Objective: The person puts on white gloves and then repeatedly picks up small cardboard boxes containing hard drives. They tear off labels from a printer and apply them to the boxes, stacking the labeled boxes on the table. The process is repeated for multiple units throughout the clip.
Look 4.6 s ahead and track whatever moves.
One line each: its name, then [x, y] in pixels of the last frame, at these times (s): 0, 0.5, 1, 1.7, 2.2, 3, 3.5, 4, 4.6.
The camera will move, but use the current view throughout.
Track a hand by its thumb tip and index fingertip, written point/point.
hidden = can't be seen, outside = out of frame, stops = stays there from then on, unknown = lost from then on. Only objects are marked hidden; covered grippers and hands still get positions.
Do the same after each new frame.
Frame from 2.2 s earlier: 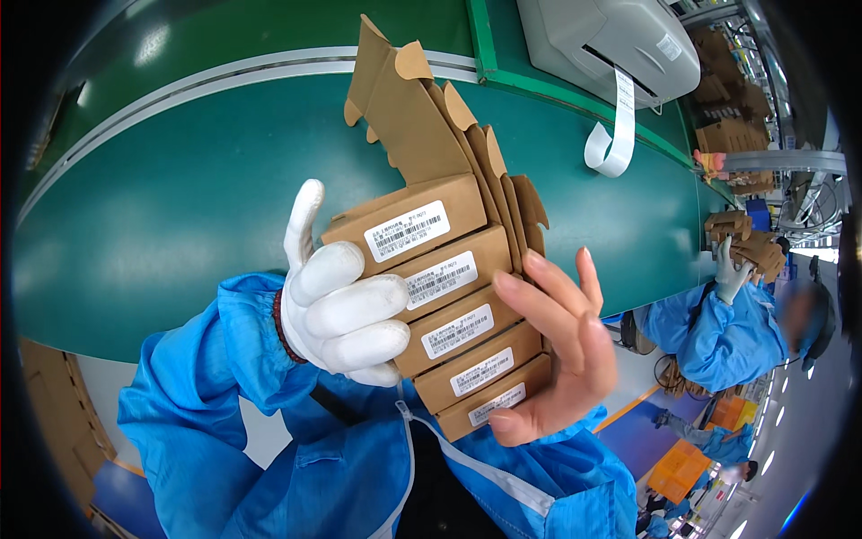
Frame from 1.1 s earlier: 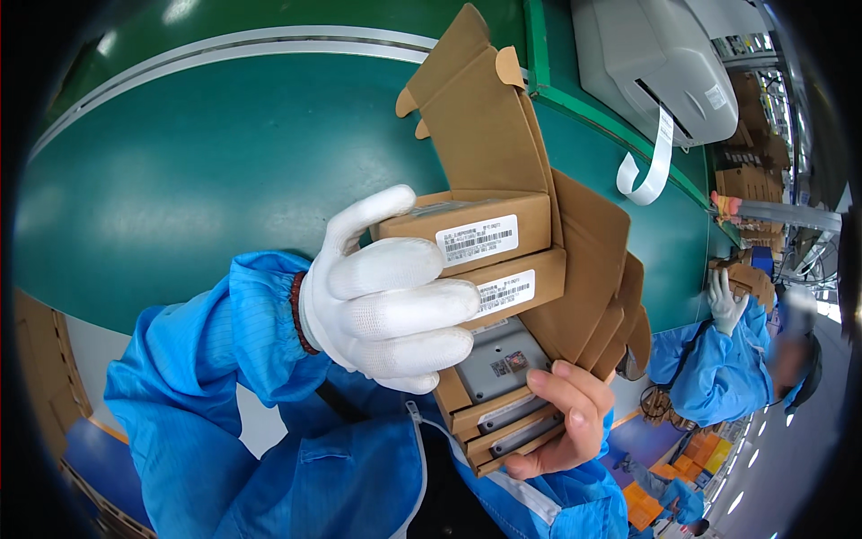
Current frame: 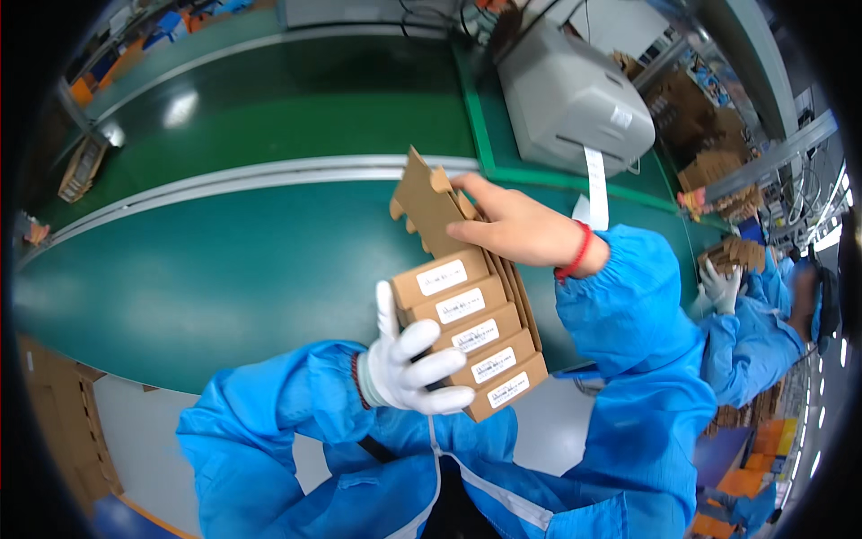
stack of five open cardboard boxes: [469, 327] [315, 92] [352, 68] stops
stack of five open cardboard boxes: [733, 259] [733, 259] [733, 259] [733, 259] [733, 259] [733, 259] [733, 259] [733, 259] [622, 237]
white label backing strip: [591, 210] [591, 210] [591, 210] [591, 210] [584, 213] [584, 219] [601, 295] [603, 351] hidden
left hand: [461, 397]/[473, 391] [302, 157]/[267, 139] [330, 122]/[309, 106] [428, 175]/[434, 167] [580, 169]/[580, 171] [593, 181]/[590, 183] [595, 179]/[598, 190] [560, 287]/[565, 298] [488, 302]/[504, 313]
right hand: [456, 231]/[447, 196] [386, 54]/[386, 36] [413, 126]/[424, 113] [595, 194]/[589, 193] [583, 191]/[576, 193] [586, 192]/[574, 194] [628, 270]/[621, 270] [623, 347]/[618, 347] [646, 271]/[652, 259]

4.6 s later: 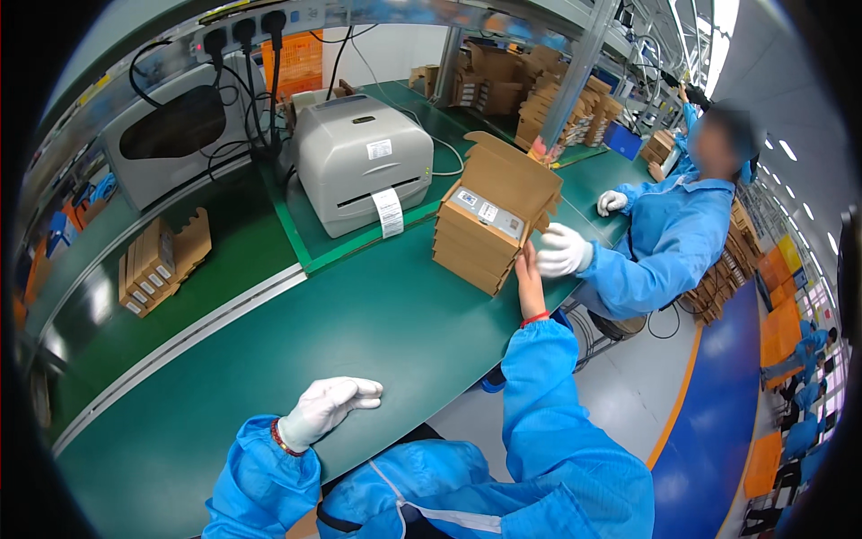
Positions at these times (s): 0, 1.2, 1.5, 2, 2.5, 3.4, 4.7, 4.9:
stack of five open cardboard boxes: [481, 239] [323, 417] [328, 411] [332, 408] [324, 393] [343, 358] [360, 366] [365, 366]
white barcode label: hidden hidden hidden hidden hidden [403, 213] [342, 342] [344, 341]
left hand: [347, 386]/[373, 386] [367, 489]/[383, 495] [373, 486]/[386, 492] [373, 499]/[391, 505] [369, 452]/[391, 471] [385, 436]/[378, 420] [383, 409]/[390, 404] [385, 408]/[393, 403]
right hand: [518, 255]/[522, 239] [402, 447]/[395, 415] [404, 441]/[404, 409] [404, 429]/[409, 391] [416, 365]/[409, 339] [419, 218]/[419, 208] [362, 336]/[360, 327] [362, 335]/[361, 326]

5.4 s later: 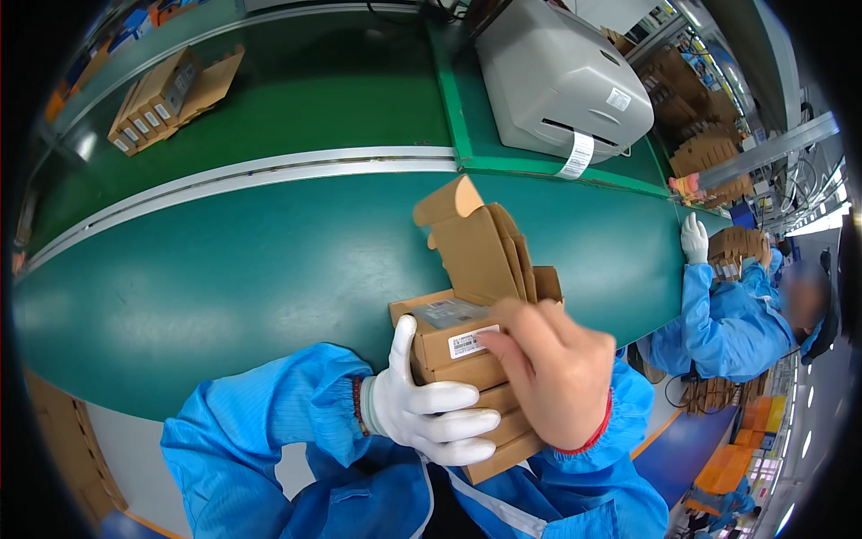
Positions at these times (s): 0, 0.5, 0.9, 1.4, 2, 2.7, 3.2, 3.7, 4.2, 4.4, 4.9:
stack of five open cardboard boxes: [474, 384] [478, 371] [470, 372] [474, 368] [477, 359] [485, 350] [480, 346] [494, 348] [496, 348] [496, 346] [502, 345]
white barcode label: [474, 342] [468, 329] [450, 329] [458, 318] [472, 307] [468, 299] [461, 299] [475, 295] stops
white barcode label: hidden [576, 160] [579, 161] [542, 333] [483, 339] [479, 332] [472, 332] [486, 328] [493, 325] stops
white barcode label: hidden hidden hidden hidden hidden [578, 154] [577, 147] [551, 331] [520, 348] [520, 345] [509, 351]
left hand: [468, 435]/[483, 439] [472, 422]/[485, 422] [455, 430]/[473, 428] [465, 421]/[478, 421] [468, 405]/[483, 412] [473, 406]/[480, 401] [466, 408]/[478, 398] [480, 403]/[496, 404] [482, 399]/[501, 405] [480, 399]/[502, 402] [485, 392]/[498, 399]
right hand: [498, 344]/[511, 322] [603, 174]/[616, 160] [585, 172]/[587, 167] [557, 323]/[561, 325] [498, 337]/[509, 334] [596, 170]/[602, 158] [585, 161]/[586, 158] [571, 316]/[574, 316] [537, 345]/[549, 341] [537, 343]/[549, 341] [591, 252]/[619, 251]

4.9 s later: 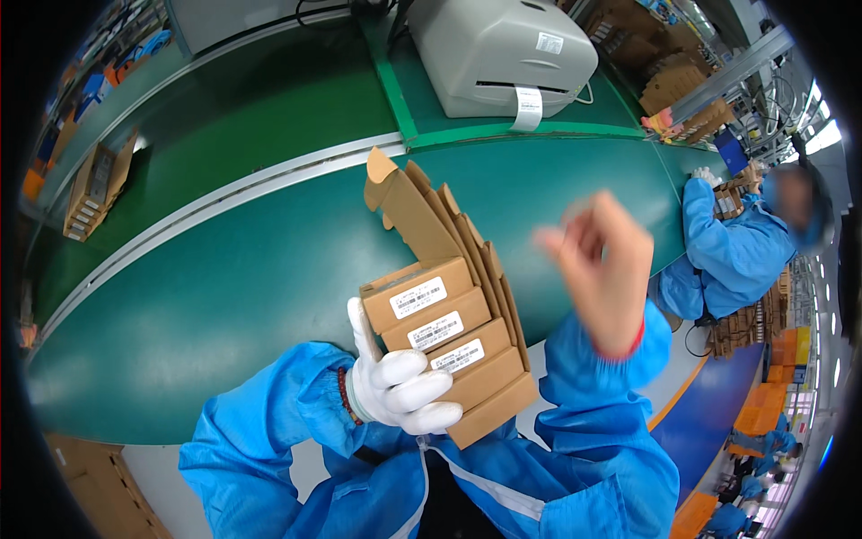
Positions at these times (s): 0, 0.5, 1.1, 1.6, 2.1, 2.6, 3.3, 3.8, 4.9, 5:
stack of five open cardboard boxes: [451, 350] [455, 339] [457, 339] [469, 335] [467, 335] [467, 329] [467, 331] [468, 331] [473, 325] [473, 324]
white barcode label: [418, 296] [426, 289] [426, 284] [437, 276] [437, 277] [436, 273] [436, 278] [434, 274] [439, 264] [436, 263]
white barcode label: [435, 331] [442, 320] [442, 318] [454, 311] [455, 311] [451, 305] [450, 310] [451, 308] [456, 300] [454, 298]
white barcode label: [458, 357] [463, 346] [464, 346] [477, 338] [476, 340] [471, 334] [471, 337] [473, 335] [478, 328] [477, 327]
white barcode label: [529, 102] [536, 104] [533, 173] [502, 371] [498, 366] [494, 368] [491, 368] [495, 362] [503, 359] [502, 357]
white barcode label: hidden hidden hidden hidden hidden [542, 98] [537, 91] hidden [511, 396] [517, 388]
left hand: [441, 399]/[450, 410] [457, 424]/[462, 396] [454, 400]/[457, 396] [466, 399]/[483, 408] [465, 394]/[478, 399] [468, 409]/[475, 389] [464, 403]/[475, 393] [462, 391]/[480, 397] [470, 383]/[482, 392] [472, 380]/[485, 389]
right hand: [535, 237]/[571, 230] [543, 108]/[542, 98] [574, 259]/[575, 265] [517, 369]/[523, 358] [515, 371]/[522, 352] [563, 108]/[563, 99] [545, 94]/[552, 94] [577, 192]/[577, 189] [525, 390]/[545, 378] [523, 387]/[547, 366]

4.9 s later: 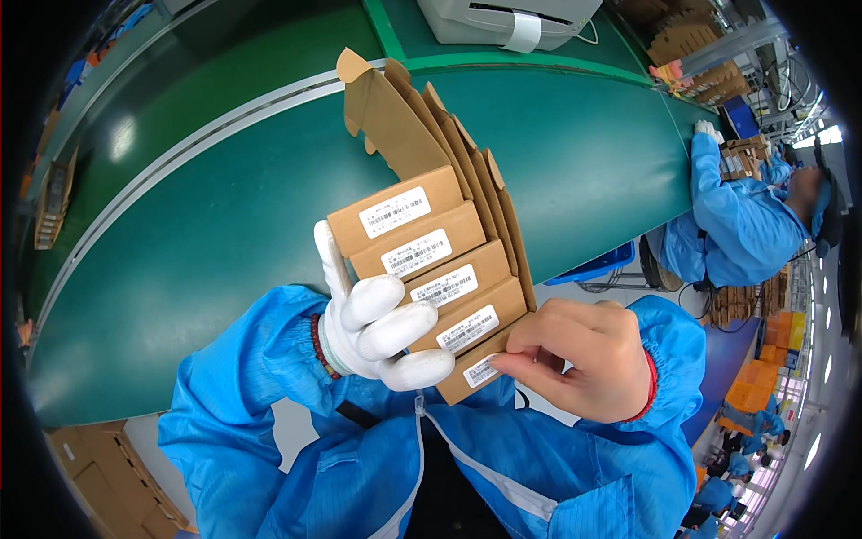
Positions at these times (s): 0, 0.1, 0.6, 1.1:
stack of five open cardboard boxes: [438, 283] [437, 282] [443, 287] [458, 295]
white barcode label: [443, 287] [441, 286] [447, 291] [462, 299]
white barcode label: [467, 329] [465, 327] [472, 333] [483, 342]
white barcode label: [483, 371] [490, 362] [500, 382] hidden
left hand: [439, 351]/[448, 365] [441, 348]/[451, 362] [439, 389]/[440, 371] [437, 383]/[438, 362]
right hand: [500, 363]/[524, 351] [498, 360]/[526, 336] [521, 346]/[537, 340] [554, 409]/[555, 397]

